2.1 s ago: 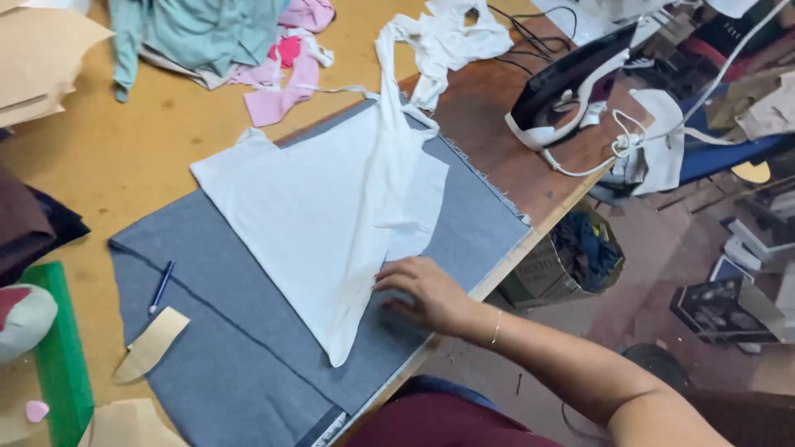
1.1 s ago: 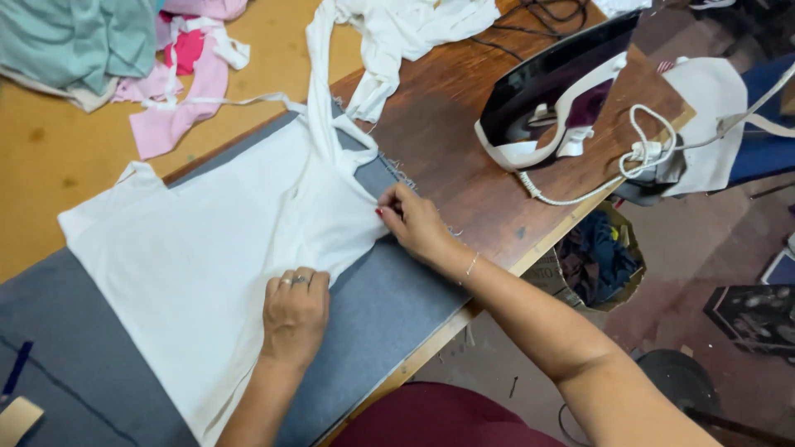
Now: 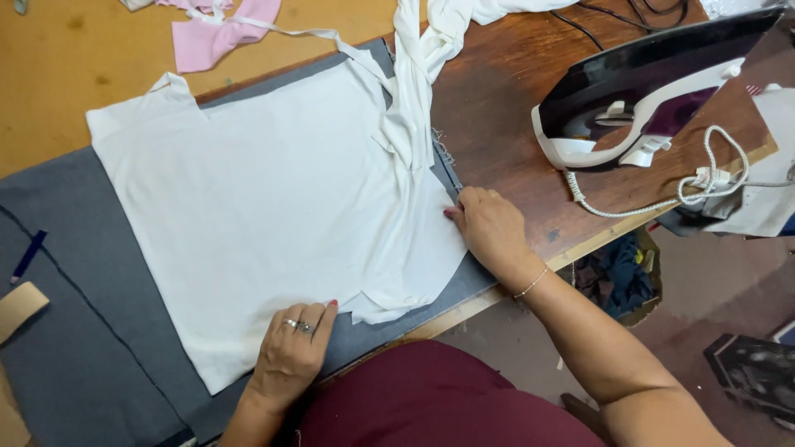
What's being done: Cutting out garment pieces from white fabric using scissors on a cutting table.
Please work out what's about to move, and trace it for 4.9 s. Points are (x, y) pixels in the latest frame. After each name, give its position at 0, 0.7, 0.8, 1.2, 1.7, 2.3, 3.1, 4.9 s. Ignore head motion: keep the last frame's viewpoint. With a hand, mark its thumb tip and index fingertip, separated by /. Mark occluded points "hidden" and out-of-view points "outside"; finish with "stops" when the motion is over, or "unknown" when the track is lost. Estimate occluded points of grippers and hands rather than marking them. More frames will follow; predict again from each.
large white fabric piece: (267, 211) (267, 220) (270, 221) (268, 220) (271, 215) (266, 215) (368, 161) (191, 154)
left hand: (324, 310)/(332, 304) (377, 306)/(383, 322) (378, 326)/(385, 330) (395, 298)/(399, 294) (412, 270)/(404, 236) (397, 240)/(397, 214) (369, 241)/(354, 182) unknown
right hand: (447, 209)/(468, 209) (473, 252)/(467, 246) (483, 269)/(477, 263) (442, 170)/(459, 160) (432, 171)/(431, 152) (393, 172)/(404, 164) (414, 176)/(419, 170) outside

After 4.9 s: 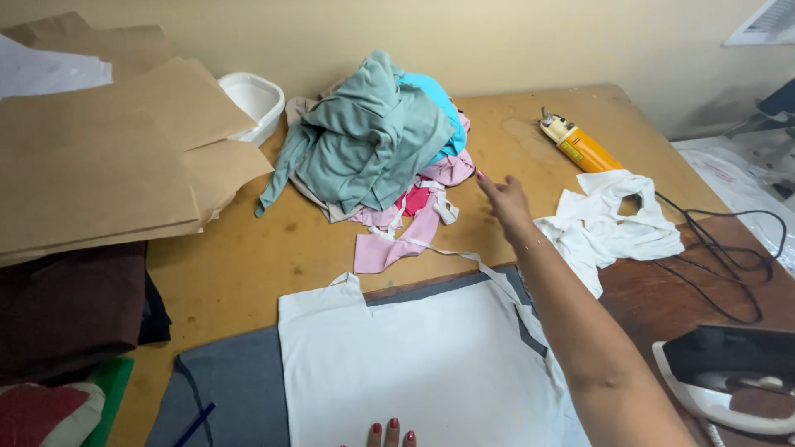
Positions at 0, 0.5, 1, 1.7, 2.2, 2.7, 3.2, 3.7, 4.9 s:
large white fabric piece: (416, 372) (416, 372) (416, 372) (416, 372) outside outside outside stops
black and red handled scissors: (462, 164) (462, 164) (460, 167) (497, 175) (559, 217) outside outside outside outside
right hand: (483, 177)/(506, 178) (386, 122)/(425, 130) (452, 179)/(458, 174) (497, 196)/(517, 190) (554, 226)/(545, 223) outside outside outside outside

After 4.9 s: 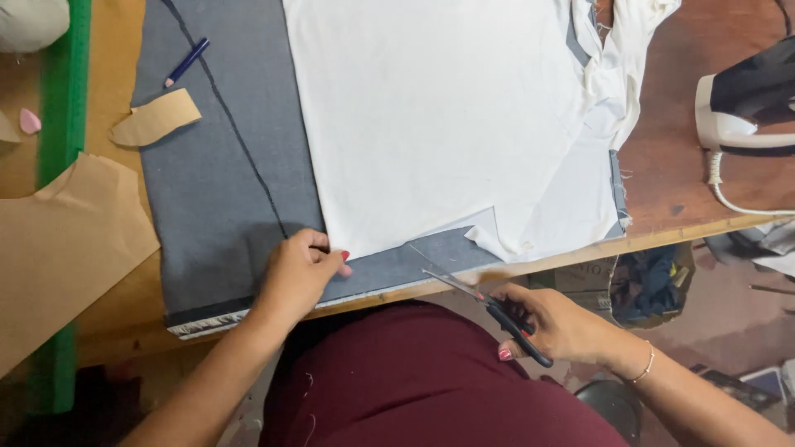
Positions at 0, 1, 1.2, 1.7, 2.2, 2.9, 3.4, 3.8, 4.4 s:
large white fabric piece: (447, 112) (362, 83) (363, 79) (356, 70) (341, 59) (341, 37) (347, 38) (357, 43) (364, 53)
black and red handled scissors: (484, 300) (386, 294) (390, 296) (372, 271) (355, 256) (342, 233) (333, 218) (317, 198) (314, 213)
left hand: (345, 256)/(333, 248) (322, 231)/(313, 239) (320, 227)/(311, 238) (307, 243)/(316, 249) (294, 217)/(289, 249) (287, 232)/(284, 252) (288, 240)/(283, 254) (294, 249)/(301, 256) (293, 261)/(290, 260)
right hand: (491, 354)/(489, 311) (371, 336)/(391, 323) (376, 339)/(399, 331) (347, 317)/(375, 310) (334, 291)/(366, 292) (320, 267)/(347, 272) (313, 249)/(342, 256) (294, 229)/(324, 244) (295, 241)/(320, 254)

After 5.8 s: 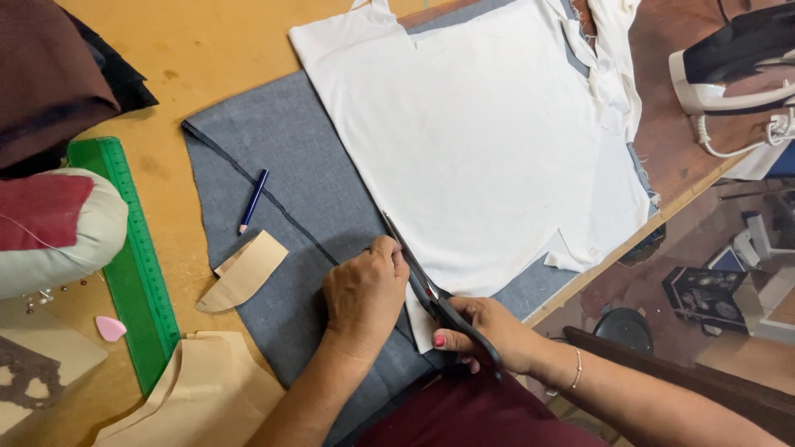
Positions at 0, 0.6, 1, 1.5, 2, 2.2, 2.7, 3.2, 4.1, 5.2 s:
large white fabric piece: (472, 143) (477, 146) (476, 145) (477, 141) (477, 141) (478, 142) (478, 142) (481, 150) (489, 133) (535, 138)
black and red handled scissors: (434, 296) (424, 276) (425, 278) (420, 262) (418, 266) (436, 292) (430, 289) (463, 326) (627, 309) (697, 290)
narrow white fabric offcut: (421, 320) (423, 324) (424, 325) (422, 323) (422, 323) (411, 310) (382, 286) stops
left hand: (392, 248)/(391, 259) (393, 254)/(390, 263) (395, 255)/(389, 264) (394, 265)/(392, 263) (392, 257)/(388, 266) (360, 257)/(361, 265) (358, 203)/(355, 190) (380, 184)/(382, 215) (513, 272)/(514, 204) (583, 251)/(566, 250)
right hand: (430, 340)/(446, 333) (426, 315)/(443, 318) (426, 317)/(443, 320) (411, 296)/(431, 304) (417, 303)/(435, 311) (443, 330)/(450, 335) (430, 326)/(442, 335) (465, 369)/(480, 366) (619, 344)/(607, 338) (729, 322)/(707, 318)

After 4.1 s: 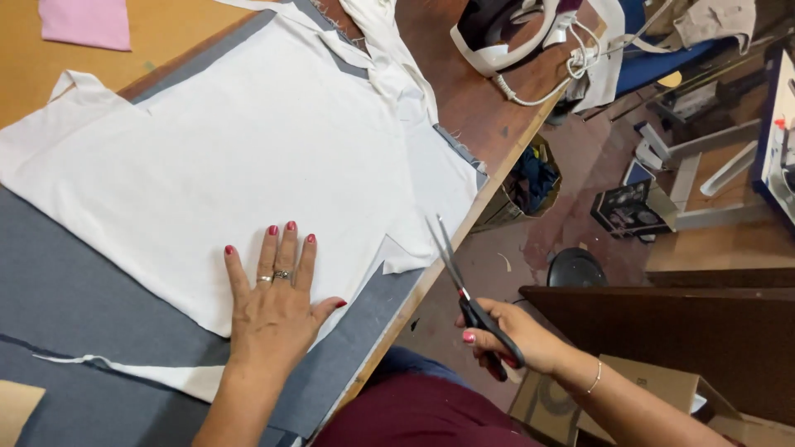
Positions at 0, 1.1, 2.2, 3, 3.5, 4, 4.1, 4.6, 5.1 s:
large white fabric piece: (255, 180) (289, 176) (233, 183) stops
black and red handled scissors: (466, 296) (521, 253) (389, 297) (376, 264) (371, 246) (374, 222) (378, 219) (421, 222) (427, 210)
left hand: (345, 303)/(312, 238) (393, 260)/(376, 266) (354, 205)/(355, 172) (351, 202)/(356, 171) (350, 201)/(356, 171) (350, 198)/(357, 173) (350, 198)/(356, 172) (350, 204)/(356, 178) (396, 196)/(395, 163)
right hand: (461, 337)/(462, 329) (546, 278)/(541, 276) (376, 319)/(386, 340) (369, 272)/(361, 301) (363, 248)/(354, 279) (369, 213)/(353, 248) (372, 208)/(356, 244) (406, 232)/(418, 260) (417, 230)/(432, 246)

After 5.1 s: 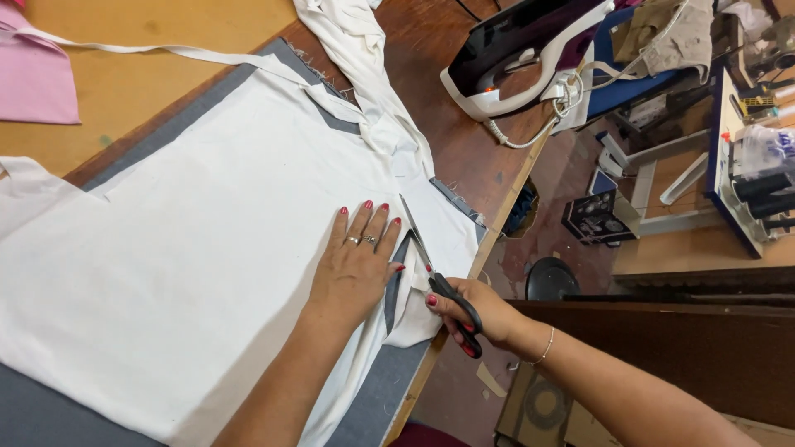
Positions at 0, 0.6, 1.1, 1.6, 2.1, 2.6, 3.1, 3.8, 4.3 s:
black and red handled scissors: (431, 272) (429, 260) (429, 261) (424, 255) (442, 237) (443, 202) (440, 203) (430, 212) (414, 209)
left hand: (399, 261)/(396, 223) (401, 263)/(398, 221) (399, 263)/(398, 222) (400, 263)/(399, 223) (398, 264)/(397, 226) (389, 253)/(376, 220) (364, 230)/(320, 182) (367, 229)/(319, 180) (369, 229)/(316, 172)
right hand: (424, 296)/(438, 309) (420, 285)/(438, 298) (423, 287)/(441, 300) (416, 281)/(437, 292) (445, 266)/(456, 266) (460, 231)/(453, 214) (461, 236)/(462, 223) (445, 241)/(455, 231) (425, 240)/(445, 228)

